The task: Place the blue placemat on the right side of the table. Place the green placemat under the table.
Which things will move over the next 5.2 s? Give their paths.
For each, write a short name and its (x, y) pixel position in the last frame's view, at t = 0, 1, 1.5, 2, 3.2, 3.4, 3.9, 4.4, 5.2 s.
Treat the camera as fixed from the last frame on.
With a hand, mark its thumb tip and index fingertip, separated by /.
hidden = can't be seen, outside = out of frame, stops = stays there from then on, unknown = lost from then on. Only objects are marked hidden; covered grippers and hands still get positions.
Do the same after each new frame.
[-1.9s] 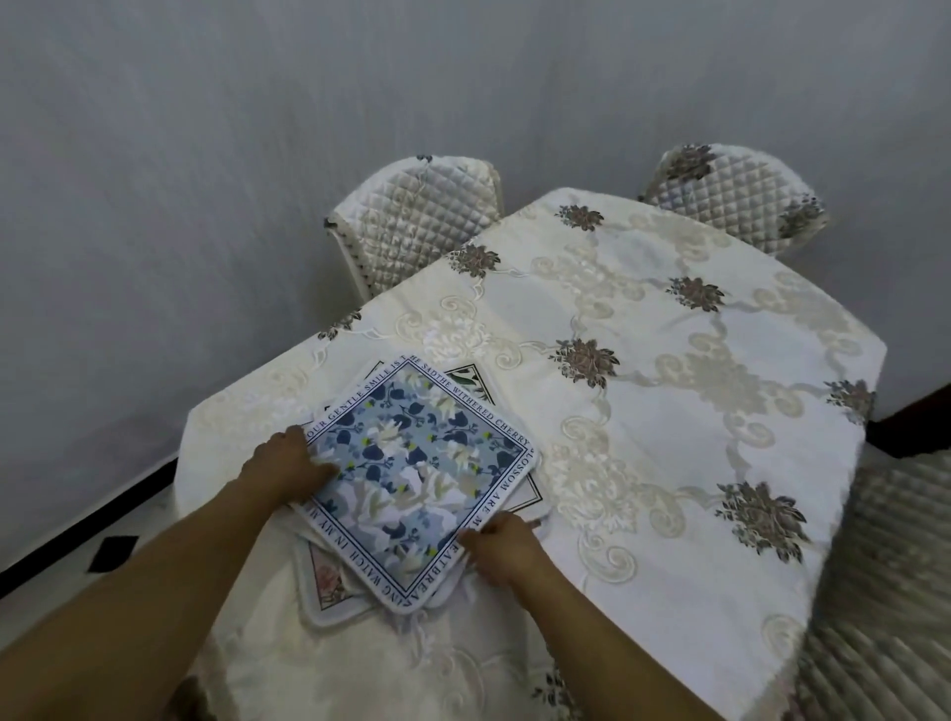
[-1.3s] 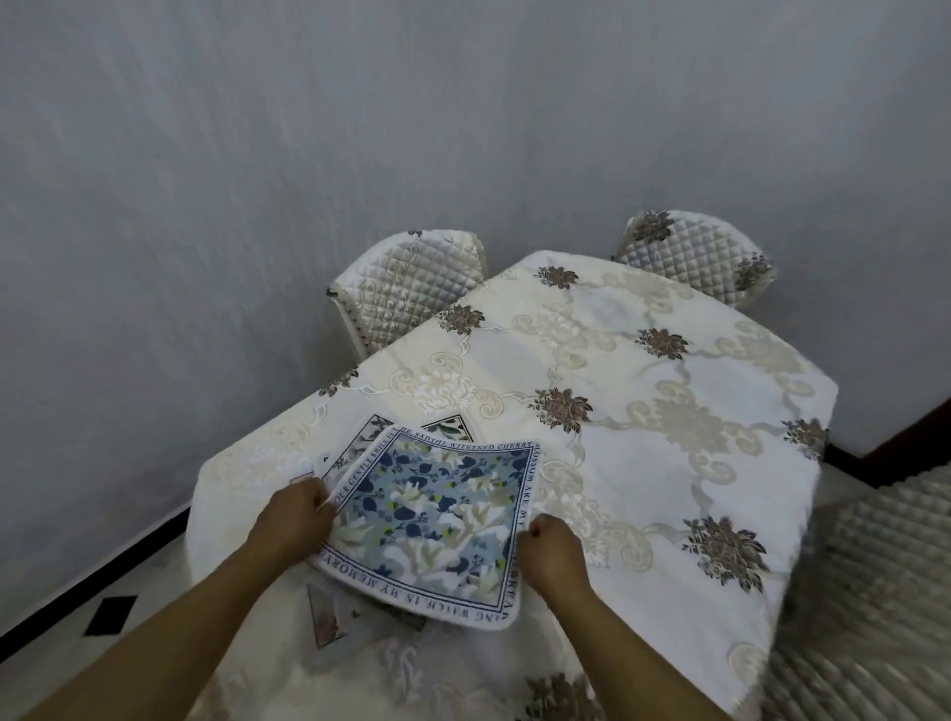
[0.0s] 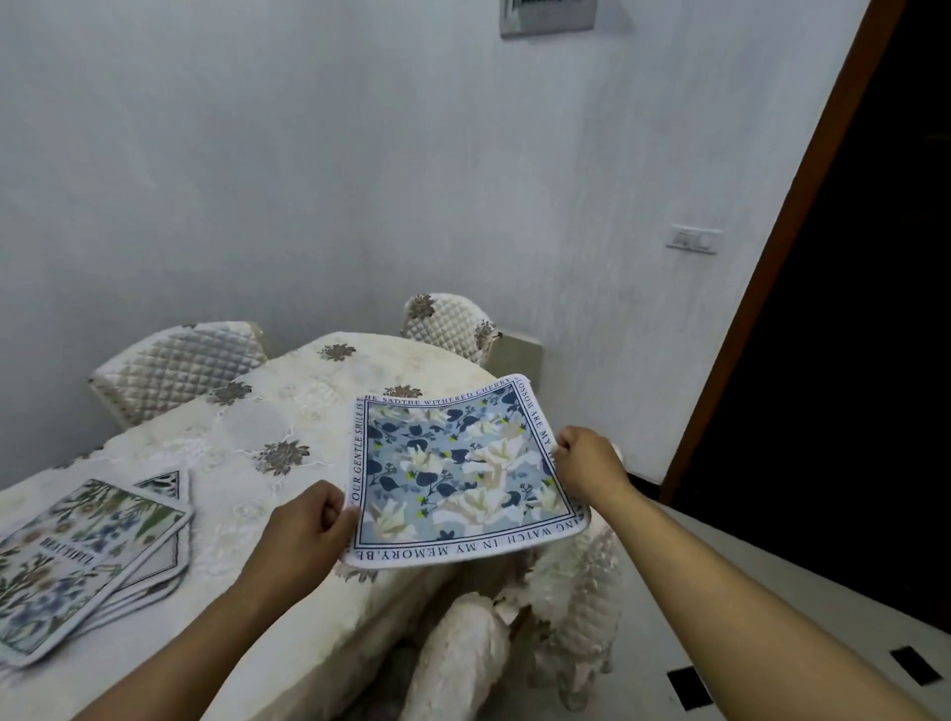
blue floral placemat: (453, 471) (472, 361) (436, 400) (432, 442) (413, 445) stops
left hand: (353, 508)/(338, 527) (448, 398)/(450, 408) (413, 442)/(415, 448) (418, 488)/(420, 493) (414, 603)/(374, 628) outside unknown
right hand: (562, 448)/(567, 461) (514, 332)/(521, 339) (476, 375)/(485, 376) (468, 413)/(477, 415) (426, 471)/(408, 455) (414, 633)/(378, 606) outside unknown

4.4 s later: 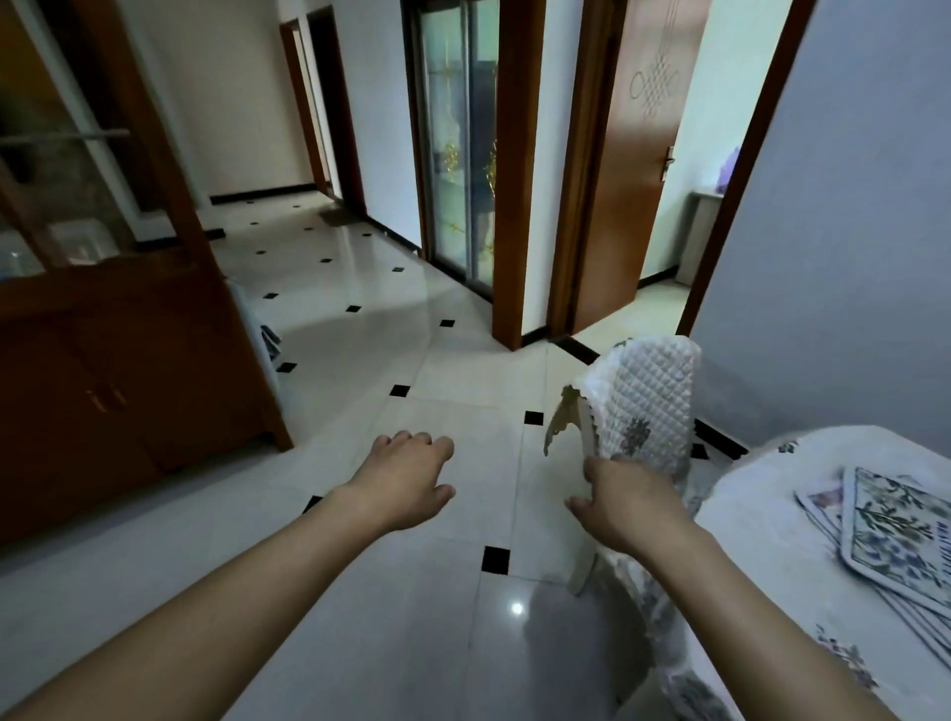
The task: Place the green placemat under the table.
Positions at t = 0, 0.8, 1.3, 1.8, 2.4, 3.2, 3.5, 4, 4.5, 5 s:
green wildflower placemat: (906, 538) (906, 538) (906, 538) (932, 554) (941, 522) outside outside hidden hidden hidden
left hand: (453, 484)/(444, 454) (709, 390)/(720, 381) (863, 429)/(871, 424) (892, 483)/(894, 474) (902, 435)/(892, 435) (901, 446)/(883, 441) outside outside unknown
right hand: (565, 493)/(585, 474) (774, 467)/(805, 485) (908, 522)/(921, 539) (934, 588)/(913, 587) outside (938, 666)/(916, 665) outside unknown

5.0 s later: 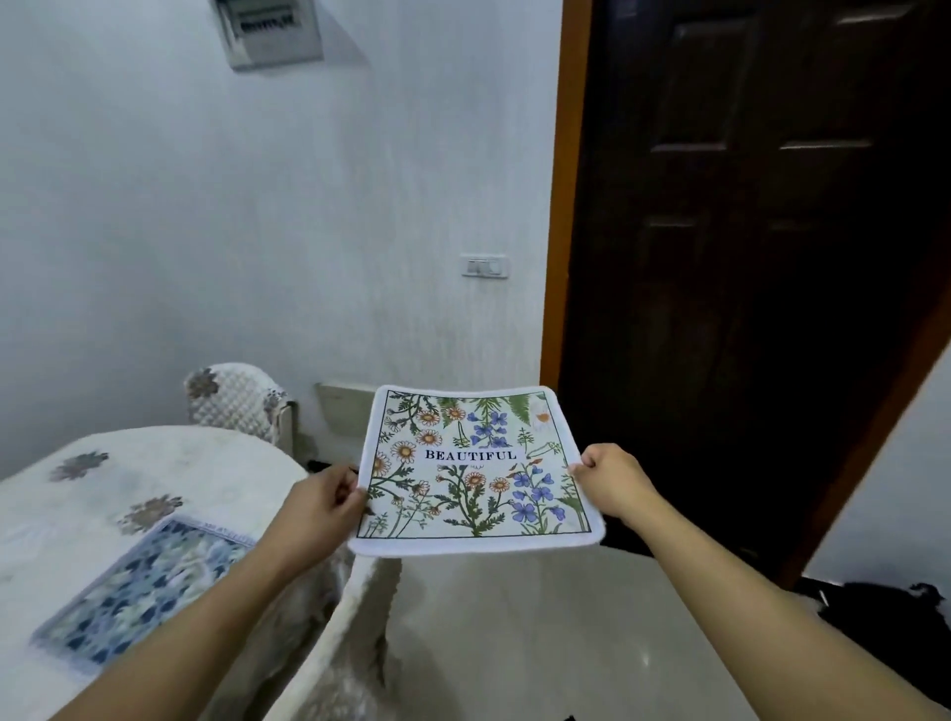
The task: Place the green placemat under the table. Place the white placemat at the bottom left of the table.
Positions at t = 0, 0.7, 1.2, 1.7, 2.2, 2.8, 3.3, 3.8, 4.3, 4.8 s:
green wildflower placemat: (473, 465) (443, 344) (351, 317) (240, 326) (143, 363) (127, 426) (160, 457) (168, 462) stops
left hand: (360, 491)/(354, 505) (382, 368)/(382, 374) (312, 343)/(316, 348) (209, 350)/(216, 352) (148, 379)/(155, 378) (173, 423)/(180, 417) (213, 453)/(217, 446) (224, 455)/(231, 450) (216, 435)/(223, 438) (246, 401)/(254, 407)
right hand: (572, 463)/(583, 480) (501, 344)/(507, 346) (388, 310)/(397, 311) (273, 318)/(282, 316) (157, 351)/(167, 349) (105, 412)/(109, 413) (135, 441)/(141, 434) (138, 445)/(138, 440) (132, 430)/(130, 433) (157, 403)/(146, 409)

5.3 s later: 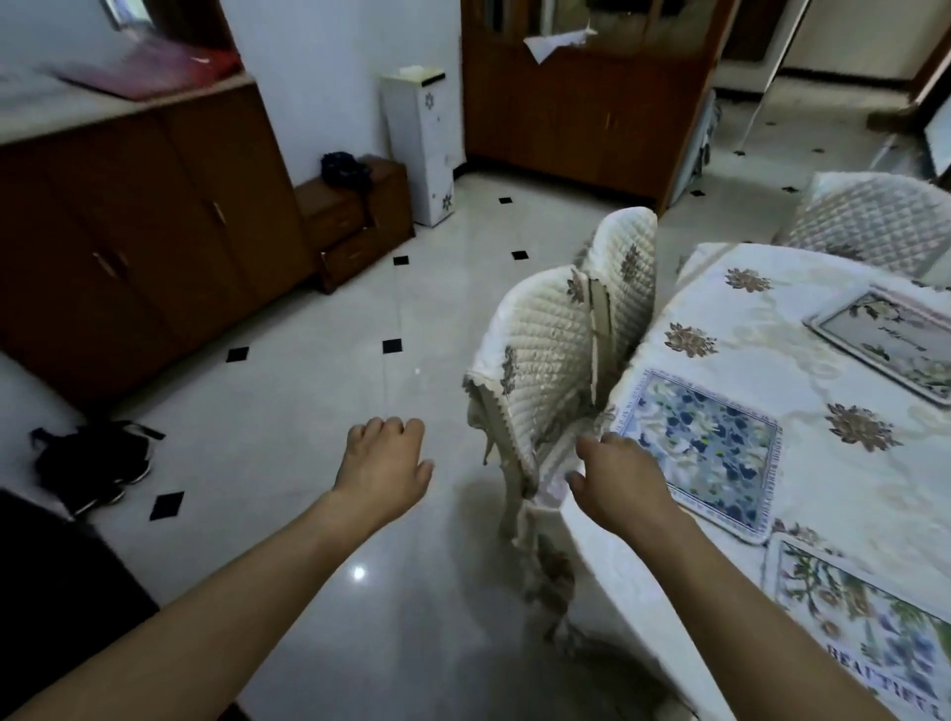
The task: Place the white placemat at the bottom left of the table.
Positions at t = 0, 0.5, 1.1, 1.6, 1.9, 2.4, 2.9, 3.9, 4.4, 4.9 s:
left hand: (431, 457)/(413, 440) (344, 348)/(331, 341) (298, 245)/(288, 243) (373, 189)/(369, 187) (412, 157)/(410, 155) (487, 129)/(486, 128) (618, 122)/(622, 120) (799, 154)/(811, 157) (871, 201)/(885, 205) (944, 270)/outside
right hand: (570, 470)/(585, 456) (440, 353)/(451, 341) (372, 254)/(383, 249) (425, 211)/(437, 210) (463, 173)/(473, 172) (527, 144)/(537, 146) (626, 153)/(642, 157) (764, 178)/(770, 187) (812, 228)/(805, 234) (838, 288)/(826, 293)

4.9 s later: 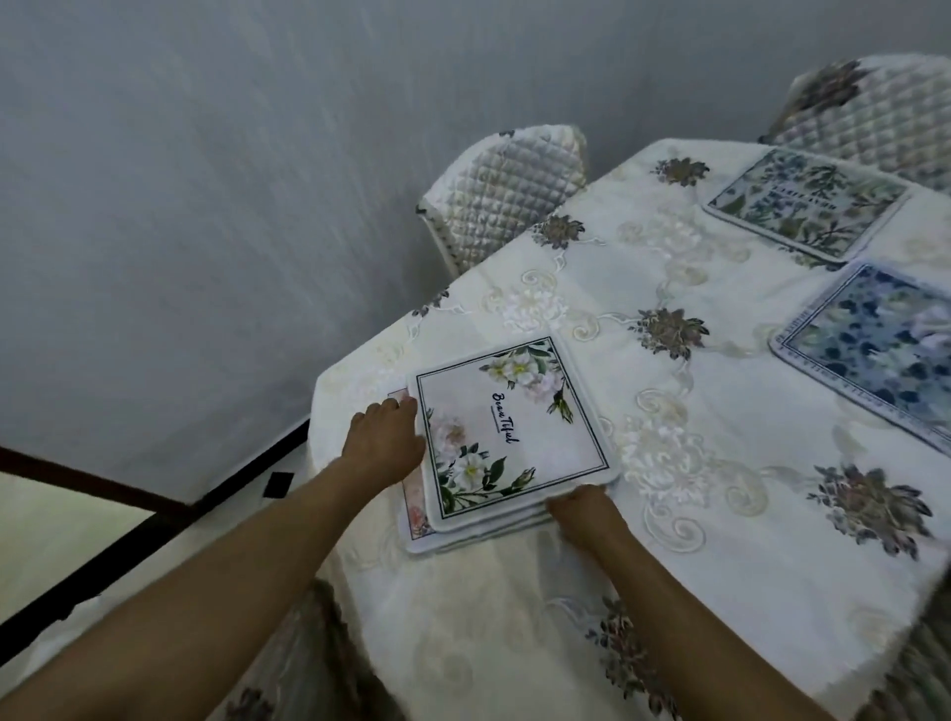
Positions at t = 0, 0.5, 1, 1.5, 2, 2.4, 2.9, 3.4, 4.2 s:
white floral placemat: (508, 427) (504, 428) (502, 427) (449, 463) (242, 534) outside outside outside (84, 378)
left hand: (419, 435)/(407, 417) (447, 381)/(439, 368) (452, 355)/(451, 357) (353, 429)/(339, 429) (90, 603)/(50, 619) outside outside outside outside
right hand: (554, 503)/(559, 515) (545, 487)/(547, 500) (535, 486)/(532, 495) (537, 471)/(538, 489) (342, 467)/(347, 486) (47, 616)/(59, 635) outside outside (64, 403)/(63, 422)

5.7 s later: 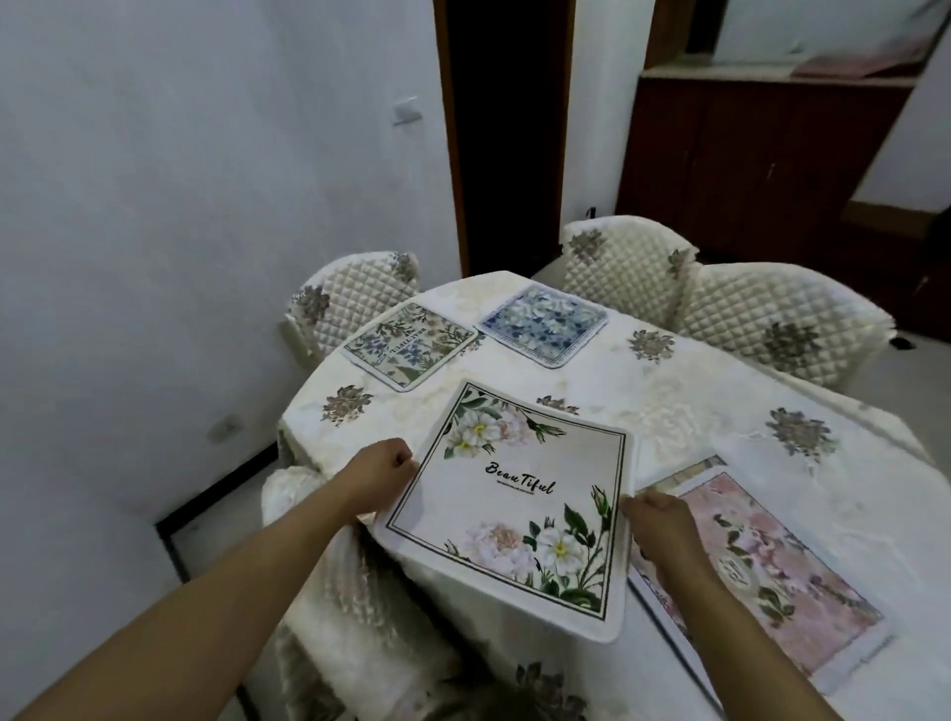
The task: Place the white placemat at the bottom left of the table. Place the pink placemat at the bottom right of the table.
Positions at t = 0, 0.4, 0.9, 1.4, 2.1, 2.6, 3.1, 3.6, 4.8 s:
white floral placemat: (516, 498) (469, 474) (450, 488) stops
pink floral placemat: (758, 580) (758, 580) (758, 580) (758, 580) (758, 580) (758, 580) (758, 580) (758, 580) (835, 587)
left hand: (412, 463)/(402, 474) (395, 428)/(385, 434) (386, 449)/(379, 453) (388, 449)/(385, 445) (469, 455)/(471, 440) (561, 552)/(550, 528) (638, 544)/(626, 529) (674, 613)/(653, 603) (733, 572)/(744, 593)
right hand: (623, 499)/(632, 517) (549, 493)/(558, 505) (507, 518)/(501, 524) (481, 522)/(489, 512) (628, 619)/(639, 633) outside (908, 697)/outside (867, 587)/(873, 572) outside

